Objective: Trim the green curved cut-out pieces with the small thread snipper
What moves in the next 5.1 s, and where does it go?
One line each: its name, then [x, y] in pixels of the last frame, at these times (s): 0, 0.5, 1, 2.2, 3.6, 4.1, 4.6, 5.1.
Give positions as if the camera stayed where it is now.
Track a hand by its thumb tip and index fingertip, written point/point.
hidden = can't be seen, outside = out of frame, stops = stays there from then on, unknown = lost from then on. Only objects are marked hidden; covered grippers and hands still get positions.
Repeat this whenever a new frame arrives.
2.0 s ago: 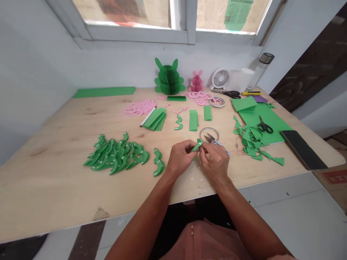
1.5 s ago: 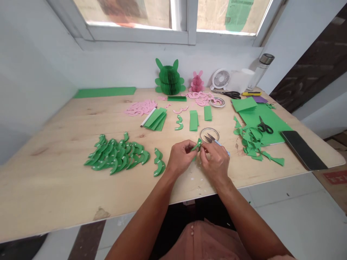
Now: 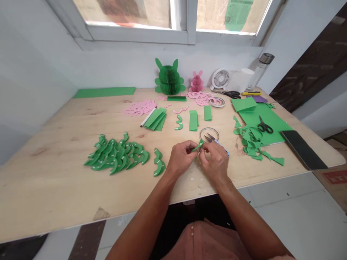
green curved paper cut-out: [199, 145] [196, 147] [192, 146] [196, 149] [195, 140] stops
left hand: [198, 152]/[200, 152] [197, 148]/[196, 150] [195, 143]/[193, 144] [199, 146]/[198, 149] [200, 147]/[197, 150] stops

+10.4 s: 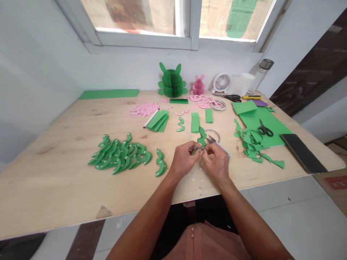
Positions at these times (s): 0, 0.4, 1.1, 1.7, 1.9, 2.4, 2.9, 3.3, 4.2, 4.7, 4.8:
right hand: [206, 151]/[204, 154] [204, 149]/[205, 145] [204, 149]/[205, 145] [206, 150]/[204, 149] [205, 150]/[203, 151] [205, 150]/[204, 153] [205, 151]/[205, 153] [205, 150]/[204, 151] stops

